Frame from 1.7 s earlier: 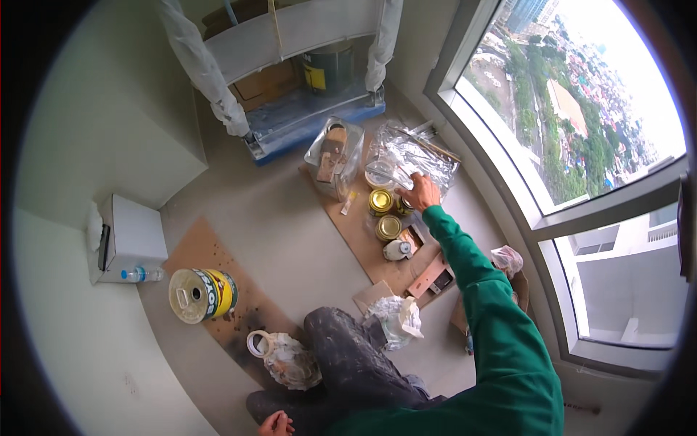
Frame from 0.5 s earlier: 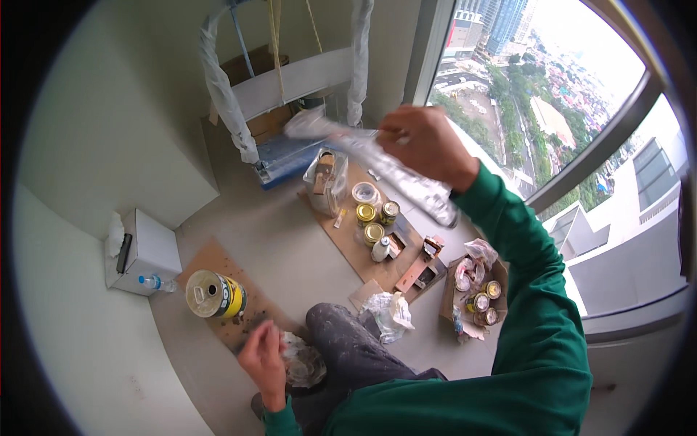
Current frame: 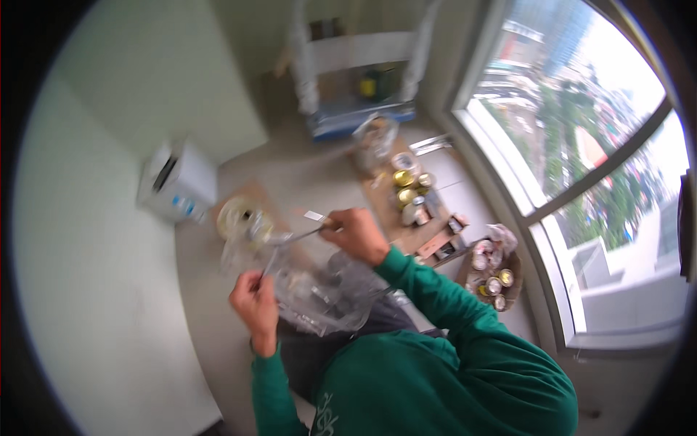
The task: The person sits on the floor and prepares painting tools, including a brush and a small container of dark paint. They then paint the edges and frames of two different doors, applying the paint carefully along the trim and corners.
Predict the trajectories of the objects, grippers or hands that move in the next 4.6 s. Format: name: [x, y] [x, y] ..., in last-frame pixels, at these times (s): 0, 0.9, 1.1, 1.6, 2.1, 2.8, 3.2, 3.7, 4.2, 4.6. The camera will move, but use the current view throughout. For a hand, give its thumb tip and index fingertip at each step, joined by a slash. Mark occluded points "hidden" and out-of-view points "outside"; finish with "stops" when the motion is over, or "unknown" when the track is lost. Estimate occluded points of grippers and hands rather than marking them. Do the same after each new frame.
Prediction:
clear plastic zip pouch: [310, 283] [302, 291] [288, 281] [286, 277] [263, 306] [246, 281] [244, 296] [242, 316] [239, 318] [238, 320]
thin pointed wooden paintbrush: hidden hidden [452, 156] [452, 156] [452, 156] [452, 156] [444, 155] [442, 155] [434, 148] [423, 163]
left hand: [267, 275]/[264, 273] [282, 274]/[280, 271] [276, 277]/[274, 275] [252, 283]/[249, 280] [223, 298]/[223, 295] [214, 304]/[216, 306] [220, 286]/[221, 291] [217, 314]/[218, 316] [214, 322]/[215, 325] [209, 334]/[210, 335]
right hand: [322, 235]/[326, 227] [314, 272]/[320, 262] [298, 286]/[306, 276] [296, 313]/[298, 300] [400, 287]/[398, 282] [446, 182]/[449, 181] [444, 166]/[453, 162] [442, 165]/[446, 168] [425, 155]/[436, 162] [440, 165]/[445, 165]

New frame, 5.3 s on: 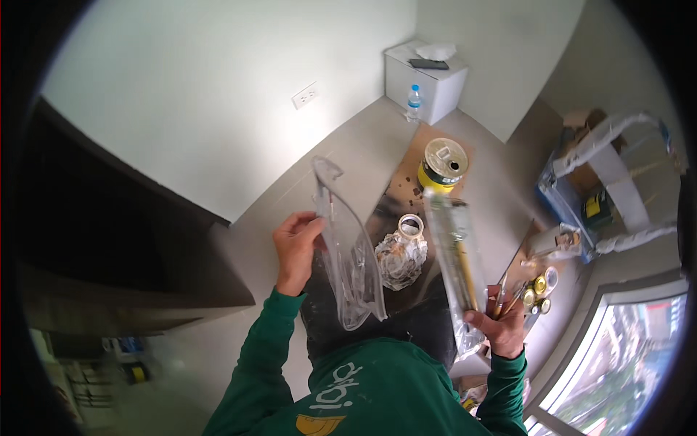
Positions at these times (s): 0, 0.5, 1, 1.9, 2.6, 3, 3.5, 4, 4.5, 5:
clear plastic zip pouch: [348, 256] [325, 263] [329, 252] [303, 218] [306, 220] [294, 259] [280, 240] [311, 275] [341, 299] [343, 286]
plastic packet of paintbrushes: [457, 270] [352, 265] [363, 261] [352, 274] [355, 278] [339, 289] [330, 296] [295, 293] [311, 323] [325, 305]
thin pointed wooden paintbrush: [512, 300] [442, 290] [449, 285] [430, 284] [434, 292] [432, 305] [415, 301] [375, 239] [358, 209] [340, 265]
flat-tipped wooden paintbrush: [500, 298] [426, 289] [434, 284] [419, 289] [422, 294] [414, 306] [396, 308] [352, 239] [335, 211] [336, 264]
left hand: [320, 219]/[319, 216] [307, 223]/[307, 213] [322, 236]/[331, 230] [342, 248]/[340, 235] [342, 247]/[338, 235] [312, 249]/[306, 230] [328, 248]/[324, 243] [280, 236]/[287, 236] [307, 263]/[306, 261] [306, 245]/[307, 243]
right hand: [468, 317]/[478, 299] [399, 304]/[408, 282] [406, 306]/[413, 283] [398, 311]/[404, 294] [400, 316]/[406, 300] [391, 321]/[395, 306] [373, 317]/[378, 305] [343, 251]/[339, 251] [332, 219]/[326, 219] [336, 218]/[321, 225]

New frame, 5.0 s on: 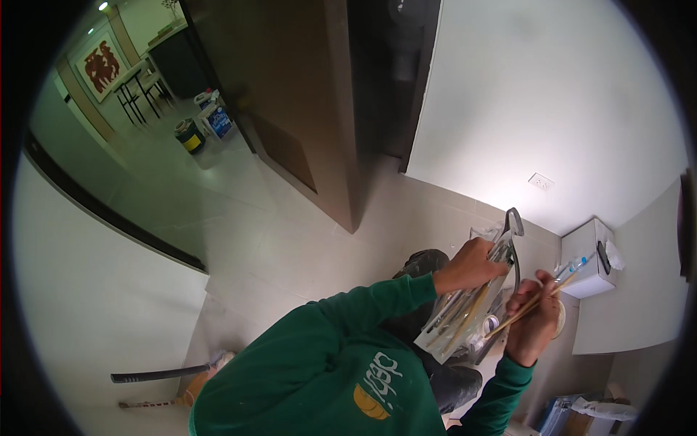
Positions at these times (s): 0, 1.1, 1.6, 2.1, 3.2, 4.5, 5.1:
clear plastic zip pouch: [481, 311] [467, 297] [465, 300] [463, 308] [465, 309] [450, 310] [465, 283]
plastic packet of paintbrushes: [463, 307] [499, 296] [513, 310] [524, 292] [467, 319] hidden hidden
thin pointed wooden paintbrush: [534, 303] [538, 287] [553, 320] [545, 306] hidden hidden [511, 257]
flat-tipped wooden paintbrush: [530, 300] [530, 290] [546, 316] [538, 303] hidden [475, 277] [480, 285]
left hand: [502, 267]/[495, 265] [503, 259]/[495, 264] [493, 266]/[493, 266] [494, 272]/[494, 273] [485, 270]/[486, 249] [466, 262]/[469, 263] [490, 238]/[482, 246]
right hand: [556, 282]/[539, 273] [498, 298]/[516, 285] [515, 315]/[531, 303] [517, 293]/[539, 291] [475, 309]/[480, 314] [478, 288]/[468, 281] [506, 281]/[494, 273]

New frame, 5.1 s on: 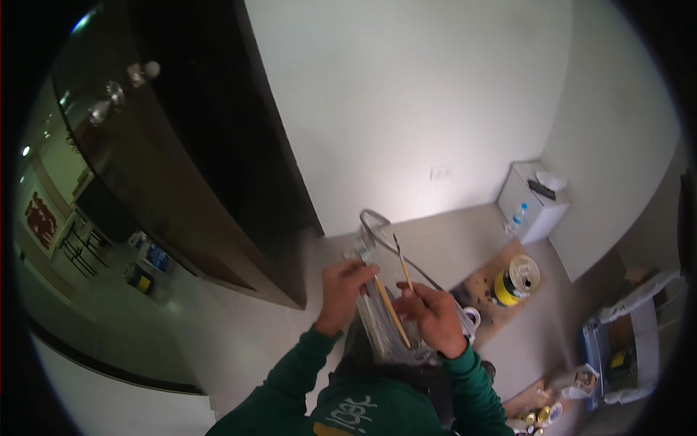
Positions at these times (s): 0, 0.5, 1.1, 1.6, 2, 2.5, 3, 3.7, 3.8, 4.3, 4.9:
clear plastic zip pouch: [383, 311] [403, 319] [439, 296] [530, 324] [572, 350] [564, 359] stops
thin pointed wooden paintbrush: [405, 269] [457, 282] [422, 293] [544, 312] [566, 343] outside outside outside outside outside outside
left hand: [375, 266]/[374, 275] [389, 266]/[386, 271] [418, 280]/[410, 276] [523, 278]/[521, 275] [563, 310]/[563, 307] [575, 335]/[574, 334] [581, 330]/[580, 329] [566, 330]/[559, 326] [544, 329]/[537, 325] [465, 319]/[459, 316] [442, 327]/[437, 325]
right hand: [409, 292]/[400, 289] [446, 306]/[443, 292] [439, 321]/[442, 309] [537, 336]/[538, 336] [559, 354]/[560, 348] outside outside outside outside outside outside

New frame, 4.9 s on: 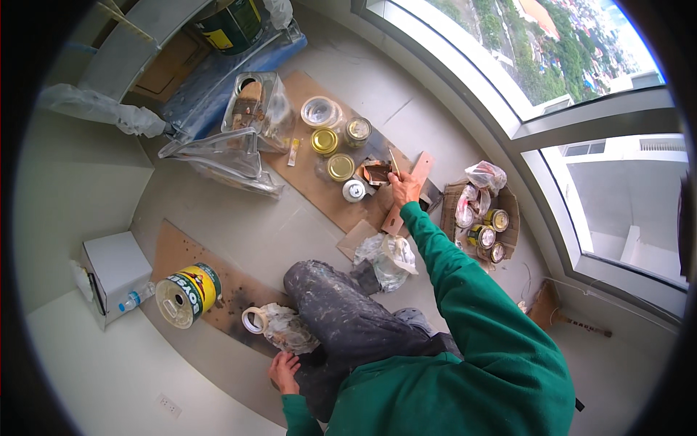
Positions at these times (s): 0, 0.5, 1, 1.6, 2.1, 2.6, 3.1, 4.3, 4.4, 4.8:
thin pointed wooden paintbrush: [395, 167] [435, 190] [432, 207] [442, 208] [331, 311] [277, 416] outside outside stops
small cardboard tray of dark paint: [426, 201] [426, 201] [426, 201] [422, 212] [297, 342] [287, 430] outside outside stops
left hand: [283, 353]/[283, 351] [284, 354]/[285, 351] [291, 355]/[291, 352] [288, 350]/[287, 346] [331, 370]/[279, 365] [310, 434]/outside outside outside stops
right hand: [391, 173]/[393, 174] [429, 197]/[429, 196] [420, 211]/[425, 213] [429, 214]/[432, 217] [315, 340]/[323, 334] [292, 423]/[295, 418] outside outside outside outside

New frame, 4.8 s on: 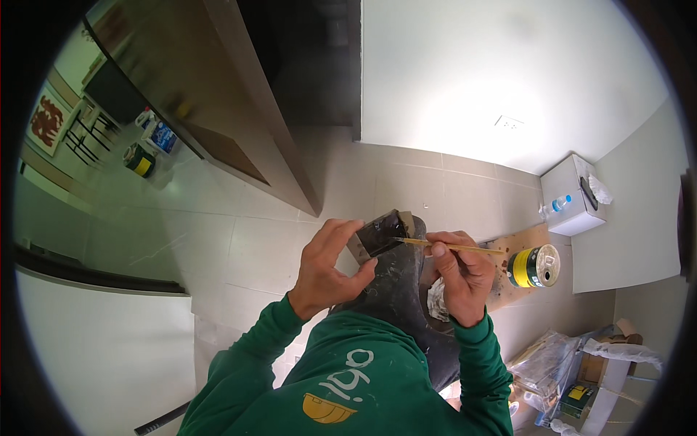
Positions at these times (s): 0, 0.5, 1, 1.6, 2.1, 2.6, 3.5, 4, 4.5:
thin pointed wooden paintbrush: [449, 246] [438, 256] [457, 245] [400, 205] [332, 160] [326, 157] [327, 158] [349, 172] [430, 202]
small cardboard tray of dark paint: [381, 234] [384, 232] [373, 218] [316, 212] [293, 248] [289, 243] [289, 244] [290, 238] [286, 205]
left hand: [368, 262]/[363, 222] [372, 259]/[367, 220] [364, 244]/[354, 209] [316, 236]/[300, 210] [293, 269]/[276, 247] [290, 263]/[273, 241] [291, 263]/[273, 242] [292, 259]/[274, 239] [288, 227]/[268, 207]
right hand: [436, 248]/[430, 238] [432, 254]/[429, 242] [460, 243]/[451, 235] [419, 205]/[403, 195] [339, 157]/[325, 153] [334, 154]/[321, 150] [332, 154]/[319, 150] [360, 170]/[346, 166] [437, 199]/[426, 193]

